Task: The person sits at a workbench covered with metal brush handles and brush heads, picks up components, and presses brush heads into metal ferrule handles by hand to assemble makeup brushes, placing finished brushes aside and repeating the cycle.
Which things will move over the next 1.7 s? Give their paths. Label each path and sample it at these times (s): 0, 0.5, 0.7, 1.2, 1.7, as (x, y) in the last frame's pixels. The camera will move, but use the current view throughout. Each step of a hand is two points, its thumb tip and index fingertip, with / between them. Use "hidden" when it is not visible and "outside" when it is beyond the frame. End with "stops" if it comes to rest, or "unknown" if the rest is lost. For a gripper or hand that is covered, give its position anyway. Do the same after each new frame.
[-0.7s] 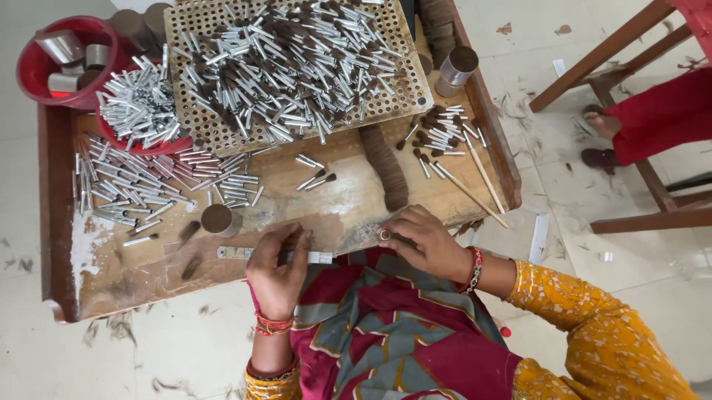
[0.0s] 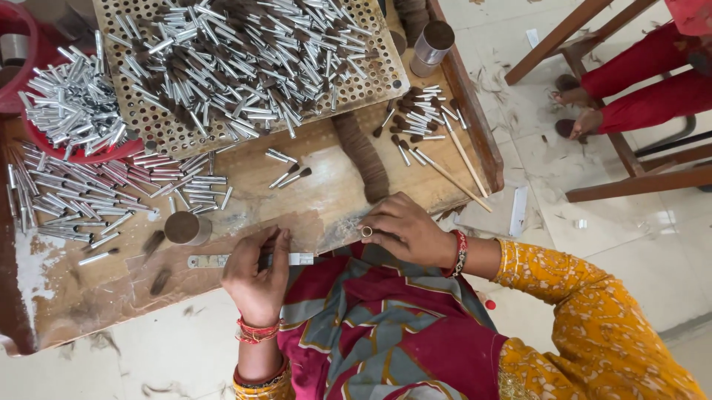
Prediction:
tuft of brown bristles: (265, 260) (262, 261) (272, 260) (347, 264) (351, 255)
left hand: (283, 233)/(273, 230) (284, 233)/(271, 230) (293, 238)/(280, 233) (369, 245)/(353, 233) (370, 237)/(355, 226)

